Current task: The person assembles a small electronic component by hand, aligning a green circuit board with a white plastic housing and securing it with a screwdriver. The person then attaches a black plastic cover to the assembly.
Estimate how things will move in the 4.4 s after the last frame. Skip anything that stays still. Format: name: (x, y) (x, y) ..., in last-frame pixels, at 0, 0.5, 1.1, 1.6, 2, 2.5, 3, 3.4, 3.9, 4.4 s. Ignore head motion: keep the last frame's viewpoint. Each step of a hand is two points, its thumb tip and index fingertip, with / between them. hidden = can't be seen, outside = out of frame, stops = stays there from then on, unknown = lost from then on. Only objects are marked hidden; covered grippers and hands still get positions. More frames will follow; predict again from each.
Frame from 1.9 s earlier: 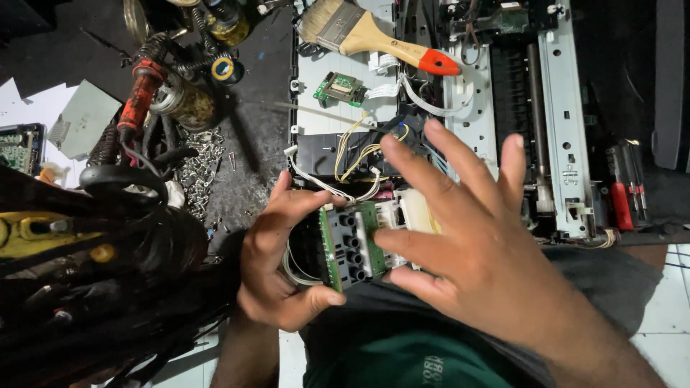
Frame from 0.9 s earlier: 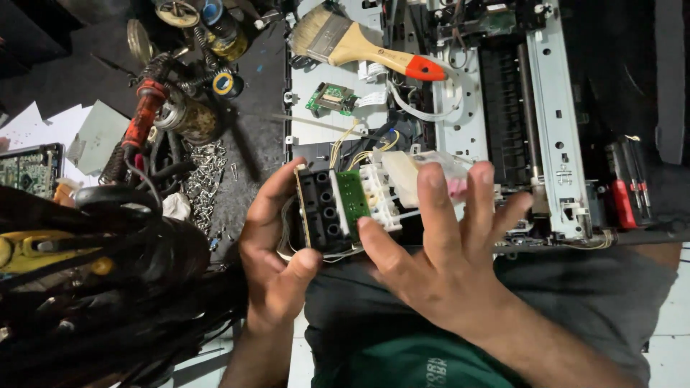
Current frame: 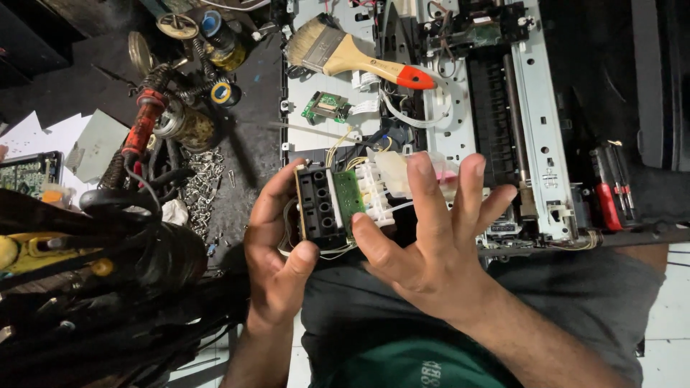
printhead assembly with green circuit board and white housing: (345, 200) (351, 198) (352, 196) (351, 196) (348, 196) (344, 205) (346, 209) (349, 215) (349, 224) (350, 223)
left hand: (306, 248)/(297, 163) (338, 243)/(310, 159) (332, 237)/(312, 157) (334, 237)/(309, 157) (328, 243)/(297, 164) (326, 245)/(289, 170) (318, 250)/(290, 174) (323, 267)/(297, 177) (349, 282)/(298, 174) (354, 254)/(342, 203)
right hand: (375, 227)/(356, 222) (354, 276)/(360, 220) (337, 267)/(356, 212) (342, 279)/(363, 207) (351, 275)/(383, 214) (342, 270)/(387, 222) (353, 282)/(386, 225) (348, 272)/(373, 245) (368, 258)/(369, 258) (371, 245)/(367, 248)

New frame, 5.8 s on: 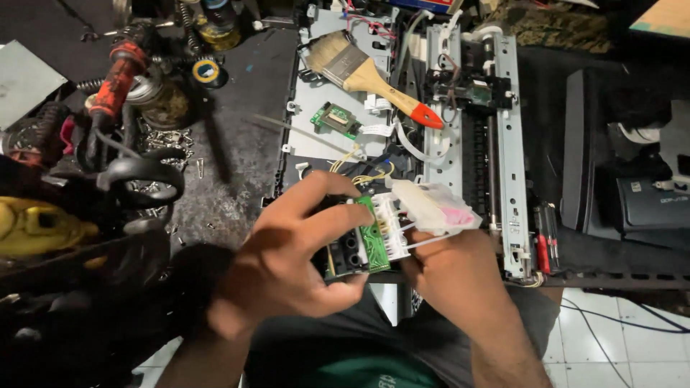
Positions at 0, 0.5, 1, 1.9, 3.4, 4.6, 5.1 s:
printhead assembly with green circuit board and white housing: (372, 239) (367, 240) (360, 238) (364, 231) (361, 245) (356, 253) (359, 255)
left hand: (361, 267)/(371, 217) (356, 268)/(363, 224) (346, 269)/(359, 220) (353, 274)/(355, 180) (341, 277)/(351, 223) (341, 281)/(341, 231) (342, 280)/(342, 236)
right hand: (403, 247)/(414, 255) (446, 259)/(453, 255) (414, 307)/(422, 295) (379, 309)/(384, 307) (382, 227)/(380, 233) (373, 248)/(375, 248) (379, 250)/(377, 252)

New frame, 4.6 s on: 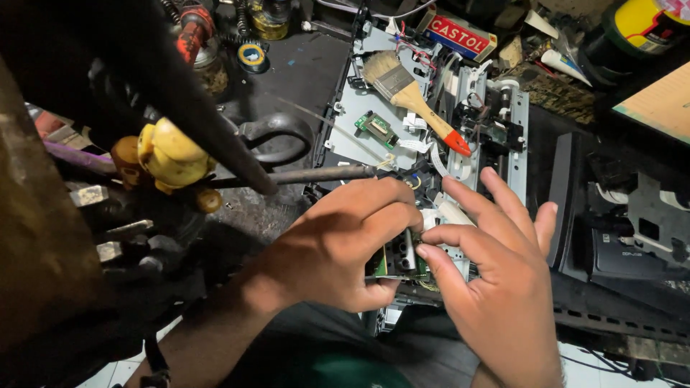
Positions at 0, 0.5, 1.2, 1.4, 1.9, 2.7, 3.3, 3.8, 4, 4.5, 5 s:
printhead assembly with green circuit board and white housing: (413, 250) (415, 252) (417, 255) (415, 253) (415, 253) (415, 255) (415, 256) (414, 255) (418, 253) (428, 244) (410, 243)
left hand: (395, 274)/(418, 226) (398, 273)/(418, 230) (397, 274)/(418, 230) (396, 274)/(418, 229) (396, 277)/(415, 232) (391, 273)/(413, 235) (392, 276)/(415, 235) (395, 278)/(417, 232) (399, 276)/(421, 230) (400, 271)/(432, 229) (397, 270)/(422, 225)
right hand: (422, 249)/(425, 248) (427, 252)/(426, 253) (432, 255)/(429, 253) (435, 251)/(430, 249) (432, 253)/(429, 251) (432, 255)/(429, 251) (427, 258)/(427, 254) (428, 256)/(429, 258) (432, 263)/(428, 245) (568, 298)/(594, 279) (524, 262)/(547, 239)

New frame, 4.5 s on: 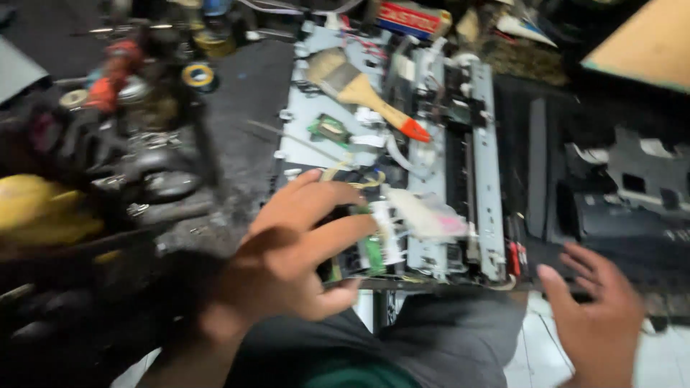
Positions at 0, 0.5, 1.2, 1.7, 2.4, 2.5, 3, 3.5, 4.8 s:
printhead assembly with green circuit board and white housing: (373, 246) (362, 246) (364, 244) (363, 250) (359, 254) (357, 254) (360, 253) (357, 260) (357, 259)
red and black multi-bit screwdriver: (516, 246) (519, 231) (596, 311) (591, 326) (462, 230) (437, 225) (409, 229) (401, 232) (388, 237)
left hand: (352, 278)/(372, 231) (355, 274)/(369, 225) (349, 278)/(368, 233) (348, 274)/(363, 235) (348, 284)/(363, 229) (348, 285)/(361, 233) (350, 280)/(365, 230) (346, 283)/(356, 239) (350, 284)/(363, 235)
right hand: (547, 269)/(570, 246) (504, 238)/(524, 210) (635, 302)/(617, 278) (681, 307)/(606, 285) (496, 247)/(431, 196) (496, 230)/(432, 200) (496, 245)/(436, 211) (483, 229)/(454, 215) (498, 222)/(436, 204)

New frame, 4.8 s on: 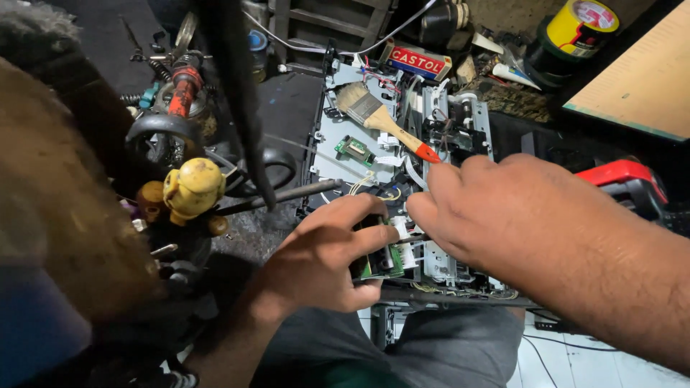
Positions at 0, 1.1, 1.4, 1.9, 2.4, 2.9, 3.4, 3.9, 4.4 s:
red and black multi-bit screwdriver: (416, 237) (423, 235) (425, 234) (429, 234) (438, 230) (439, 233) (447, 229) (443, 239) (439, 237)
right hand: (508, 228)/(457, 211) (521, 245)/(469, 234) (506, 223)/(467, 197) (501, 215)/(503, 209) (492, 204)/(504, 199) (471, 243)/(505, 229) (457, 243)/(512, 214) (526, 227)/(527, 243) (521, 227)/(522, 239)

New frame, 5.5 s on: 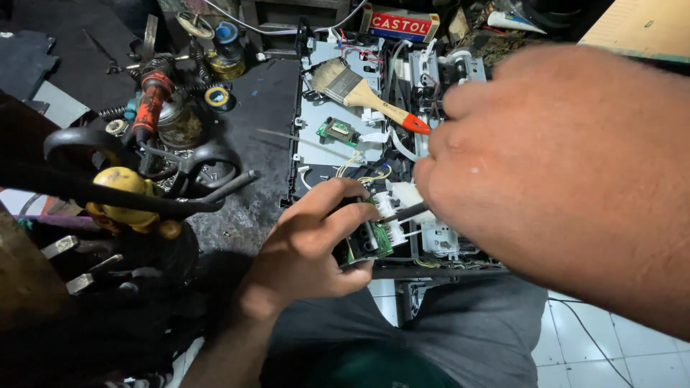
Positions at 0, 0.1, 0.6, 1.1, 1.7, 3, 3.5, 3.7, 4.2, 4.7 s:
printhead assembly with green circuit board and white housing: (376, 232) (377, 233) (380, 234) (378, 233) (378, 234) (376, 233) (375, 234) (374, 235) (380, 228) (400, 203)
red and black multi-bit screwdriver: (413, 210) (412, 204) (415, 214) (421, 214) (415, 216) (449, 213) (433, 206) (434, 208) (663, 200) (543, 229)
left hand: (366, 253)/(376, 213) (370, 254)/(376, 212) (368, 259)/(384, 216) (369, 260)/(382, 216) (370, 261)/(380, 217) (365, 258)/(377, 219) (364, 258)/(376, 219) (362, 258)/(377, 221) (370, 262)/(390, 195) (393, 246)/(370, 141)
right hand: (490, 178)/(516, 206) (490, 168)/(511, 191) (478, 184)/(489, 202) (523, 191)/(496, 200) (510, 202)/(485, 200) (512, 213)/(490, 193) (460, 210)/(520, 200) (465, 208)/(527, 200) (640, 236)/(612, 160) (531, 230)/(542, 227)

